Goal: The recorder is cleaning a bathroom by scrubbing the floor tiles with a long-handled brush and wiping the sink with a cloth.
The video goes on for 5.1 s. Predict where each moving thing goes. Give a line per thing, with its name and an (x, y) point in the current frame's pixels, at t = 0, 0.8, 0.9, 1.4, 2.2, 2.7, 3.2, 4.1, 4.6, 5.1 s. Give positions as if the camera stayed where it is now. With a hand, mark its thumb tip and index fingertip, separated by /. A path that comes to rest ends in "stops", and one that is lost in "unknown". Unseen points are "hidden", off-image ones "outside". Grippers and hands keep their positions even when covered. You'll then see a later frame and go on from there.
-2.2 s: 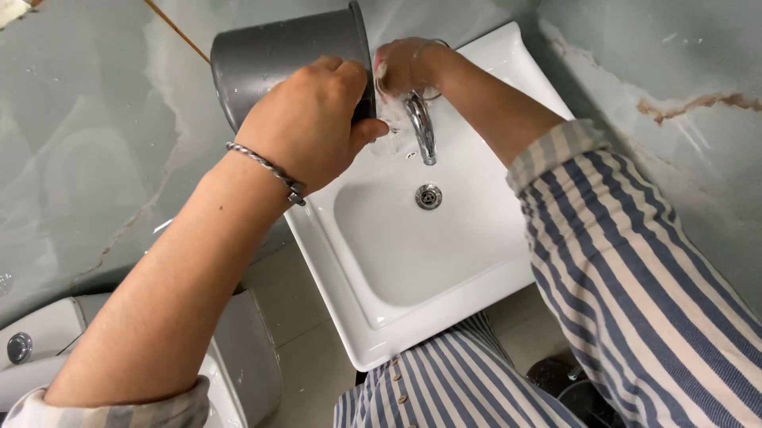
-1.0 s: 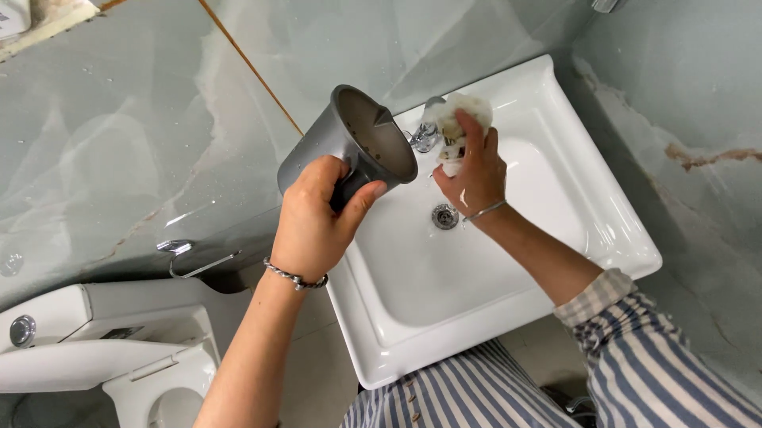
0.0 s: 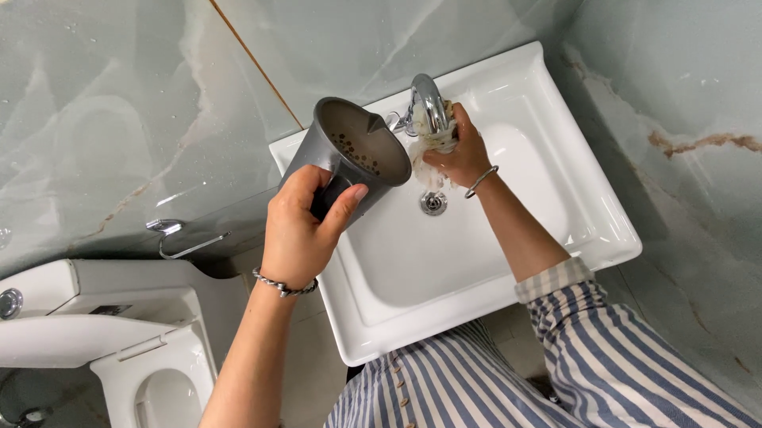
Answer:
grey plastic mug: (349, 157) (329, 226) (320, 227) (306, 232) (258, 267) (263, 274) (284, 266) (278, 309) (267, 312) (273, 318)
stained white cloth: (433, 145) (447, 94) (456, 107) (461, 124) (397, 130) (476, 143) (433, 153) (355, 162) (372, 249) (461, 114)
left hand: (362, 193)/(326, 198) (325, 249)/(309, 256) (318, 252)/(304, 260) (299, 258)/(289, 267) (252, 295)/(244, 297) (255, 302)/(249, 305) (275, 294)/(270, 297) (262, 345)/(260, 347) (246, 348)/(249, 350) (248, 353)/(249, 354)
right hand: (424, 156)/(438, 120) (447, 103)/(452, 99) (450, 108)/(448, 111) (463, 123)/(450, 123) (395, 138)/(410, 122) (460, 144)/(477, 135) (446, 120)/(443, 122) (348, 185)/(357, 158) (374, 255)/(365, 237) (458, 127)/(465, 100)

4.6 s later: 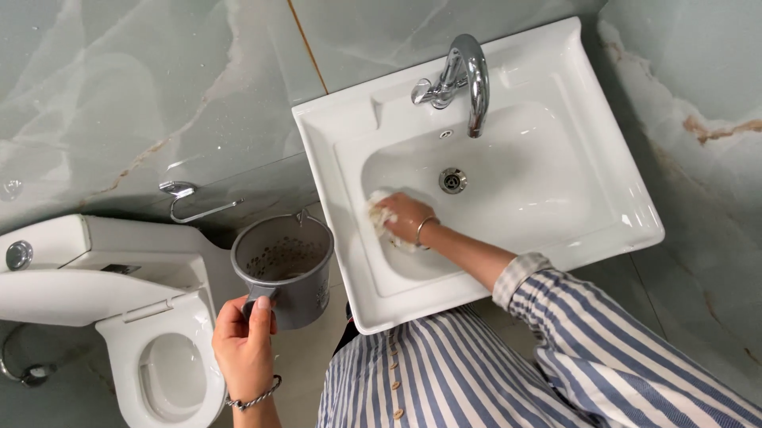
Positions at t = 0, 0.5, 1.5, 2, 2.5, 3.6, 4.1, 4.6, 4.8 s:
grey plastic mug: (283, 266) (287, 276) (312, 217) (297, 229) (301, 229) (277, 248) (276, 260) (278, 284) (283, 276)
stained white cloth: (386, 219) (484, 88) (471, 98) (481, 90) (484, 91) (386, 125) (358, 158) (353, 220) (360, 246)
left hand: (263, 300)/(264, 303) (261, 308)/(262, 310) (291, 254)/(294, 259) (273, 267)/(275, 271) (275, 265)/(278, 270) (257, 288)/(258, 292) (257, 302)/(258, 304) (259, 327)/(262, 331) (263, 317)/(267, 322)
right hand: (387, 225)/(379, 207) (480, 100)/(490, 73) (469, 124)/(468, 100) (484, 97)/(492, 77) (475, 99)/(486, 88) (391, 131)/(386, 119) (353, 183)/(344, 168) (352, 242)/(344, 225) (363, 270)/(355, 248)

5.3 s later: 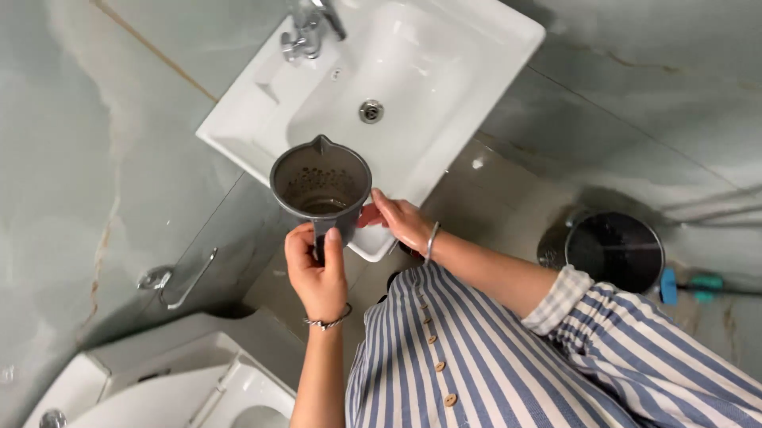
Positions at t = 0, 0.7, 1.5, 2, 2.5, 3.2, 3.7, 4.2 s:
grey plastic mug: (321, 188) (610, 263) (592, 265) (609, 248) (500, 203) (517, 143) (518, 25) (393, 68)
left hand: (331, 233)/(323, 239) (546, 283)/(545, 265) (469, 351)/(464, 342) (444, 275)/(444, 269) (400, 154)/(404, 152) (414, 176)/(411, 169) (348, 197)/(335, 184) (314, 212)/(304, 201)
right hand: (372, 196)/(361, 219) (605, 277)/(594, 288) (571, 273)/(580, 274) (619, 271)/(613, 274) (529, 207)/(535, 223) (527, 100)/(529, 119) outside (391, 37)/(403, 50)

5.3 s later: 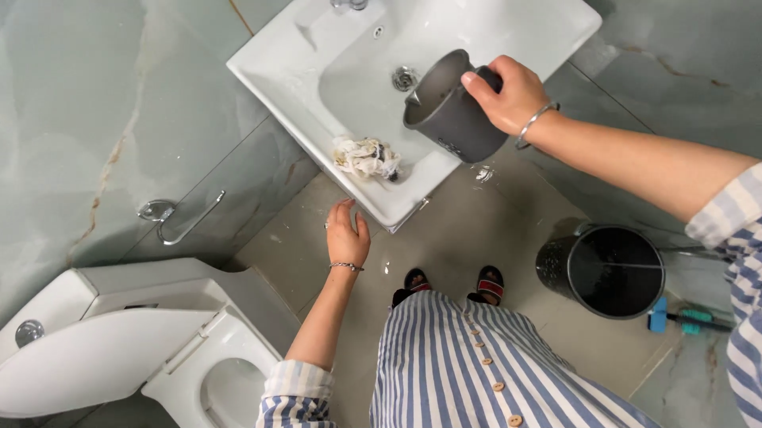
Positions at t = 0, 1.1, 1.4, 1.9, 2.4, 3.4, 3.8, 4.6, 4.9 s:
grey plastic mug: (455, 108) (603, 271) (605, 279) (577, 266) (620, 248) (561, 234) (548, 262) (535, 291) (527, 300)
left hand: (359, 215)/(353, 202) (530, 284)/(528, 278) (500, 310)/(498, 305) (499, 314)/(498, 309) (531, 279)/(528, 271) (544, 256)/(535, 270) (533, 280)/(532, 293) (536, 308)/(535, 316) (527, 320)/(528, 328)
right hand: (466, 79)/(488, 80) (603, 273)/(615, 284) (584, 271)/(595, 279) (584, 275)/(585, 285) (634, 264)/(628, 274) (565, 250)/(555, 261) (569, 293)/(565, 295) unknown

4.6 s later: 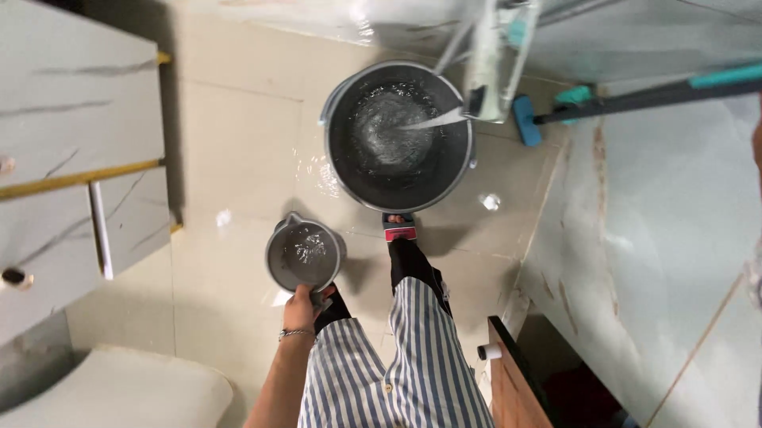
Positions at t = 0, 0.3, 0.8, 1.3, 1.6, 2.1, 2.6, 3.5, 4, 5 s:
grey plastic mug: (302, 254) (310, 263) (293, 280) (230, 301) (208, 302) (178, 301) (163, 275) (151, 171) (163, 186) (111, 112)
long-handled blue floor brush: (637, 101) (637, 101) (600, 200) (321, 264) (230, 184) (207, 158) (197, 132) (192, 91) (194, 36) (193, 72)
left hand: (306, 283)/(321, 284) (314, 295)/(328, 295) (299, 307)/(315, 305) (236, 333)/(259, 328) (213, 335)/(236, 338) (184, 325)/(210, 320) (166, 302)/(195, 301) (149, 200)/(173, 213) (160, 213)/(187, 227) (93, 116)/(125, 141)

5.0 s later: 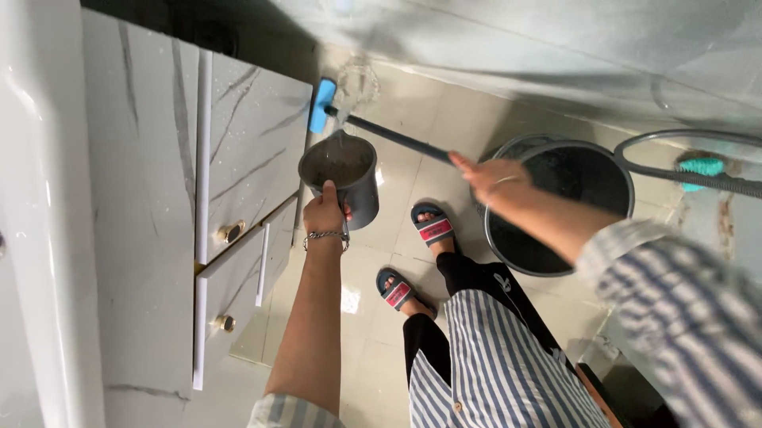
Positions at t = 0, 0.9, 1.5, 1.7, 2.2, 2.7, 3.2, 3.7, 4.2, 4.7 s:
grey plastic mug: (341, 176) (337, 178) (318, 140) (313, 140) (314, 123) (310, 105) (316, 105) (313, 121) (320, 129) (327, 133)
long-handled blue floor brush: (417, 145) (414, 137) (394, 117) (366, 105) (384, 117) (401, 113) (404, 118) (403, 128) (379, 106) (374, 124)
left hand: (327, 179)/(347, 202) (326, 185)/(342, 209) (298, 145)/(319, 172) (299, 147)/(318, 171) (316, 127)/(321, 147) (308, 85)/(311, 113) (308, 95)/(313, 126) (313, 116)/(316, 141) (320, 128)/(325, 151) (327, 138)/(331, 157)
right hand: (483, 182)/(454, 154) (497, 212)/(482, 179) (484, 185)/(453, 149) (444, 162)/(410, 131) (432, 141)/(423, 132) (464, 148)/(450, 129) (451, 147)/(440, 131) (462, 167)/(456, 149) (445, 144)/(439, 131) (415, 154)/(425, 169)

